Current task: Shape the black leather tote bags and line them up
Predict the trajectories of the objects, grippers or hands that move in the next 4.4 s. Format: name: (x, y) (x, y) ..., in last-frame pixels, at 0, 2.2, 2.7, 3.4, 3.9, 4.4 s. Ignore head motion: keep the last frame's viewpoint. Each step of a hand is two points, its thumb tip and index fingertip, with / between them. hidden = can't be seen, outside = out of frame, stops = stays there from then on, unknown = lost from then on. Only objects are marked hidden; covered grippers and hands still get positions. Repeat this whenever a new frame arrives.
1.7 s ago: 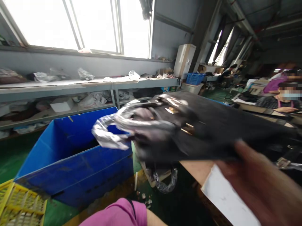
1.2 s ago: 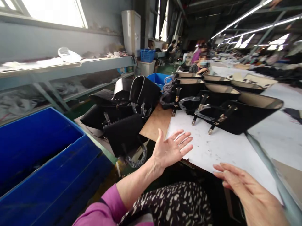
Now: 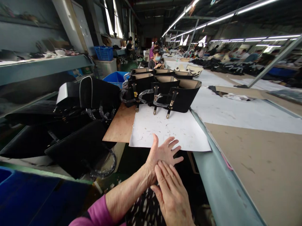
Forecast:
black leather tote bag: (143, 88) (143, 88) (141, 84) (142, 86) (143, 89) (163, 110)
black leather tote bag: (185, 95) (185, 95) (185, 95) (185, 95) (187, 97) (181, 103)
left hand: (154, 134)/(175, 138) (175, 137)/(179, 141) (135, 92)/(125, 85) (140, 93)/(138, 94) (140, 97)/(140, 98) (178, 161)/(180, 164)

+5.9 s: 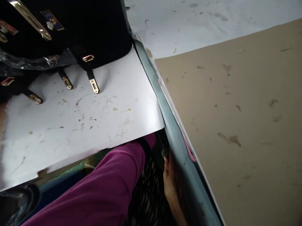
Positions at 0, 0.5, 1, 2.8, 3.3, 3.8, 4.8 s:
small yellow-covered notebook: hidden hidden hidden (125, 175) (124, 176) (119, 180) (106, 194)
right hand: (163, 158)/(169, 147) (165, 156)/(167, 147) (158, 162)/(157, 153) (129, 184)/(128, 188) (127, 185)/(128, 188) (123, 191)/(125, 190) (109, 218)/(113, 206)

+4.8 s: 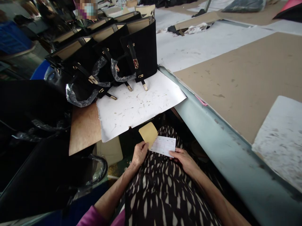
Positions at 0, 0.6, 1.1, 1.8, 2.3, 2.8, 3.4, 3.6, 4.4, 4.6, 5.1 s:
left hand: (148, 143)/(149, 148) (158, 151)/(157, 152) (163, 155)/(162, 145) (159, 148)/(162, 148) (155, 143)/(155, 145) (156, 145)/(155, 146) (146, 150)/(143, 155) (159, 141)/(160, 141) (156, 139)/(157, 137) (155, 142)/(156, 143) (156, 149)/(157, 153)
right hand: (169, 153)/(168, 152) (168, 153)/(167, 152) (168, 151)/(168, 152) (174, 145)/(170, 156) (179, 146)/(178, 151) (179, 148)/(183, 139) (158, 153)/(155, 149) (161, 153)/(158, 150) (163, 149)/(159, 144) (165, 146)/(162, 146) (168, 145)/(168, 147)

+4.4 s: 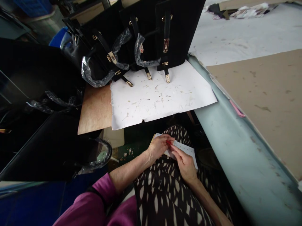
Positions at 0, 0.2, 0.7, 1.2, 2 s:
small yellow-covered notebook: (182, 151) (182, 151) (182, 151) (168, 143) (164, 145)
red pen: (169, 144) (172, 147) (173, 149) (183, 149) (188, 144)
left hand: (169, 139)/(170, 137) (167, 142)/(167, 143) (166, 149)/(166, 153) (170, 152)/(171, 155) (169, 154)/(170, 157)
right hand: (174, 152)/(171, 145) (178, 149)/(174, 148) (181, 149)/(180, 151) (174, 150)/(172, 151) (183, 141)/(182, 143)

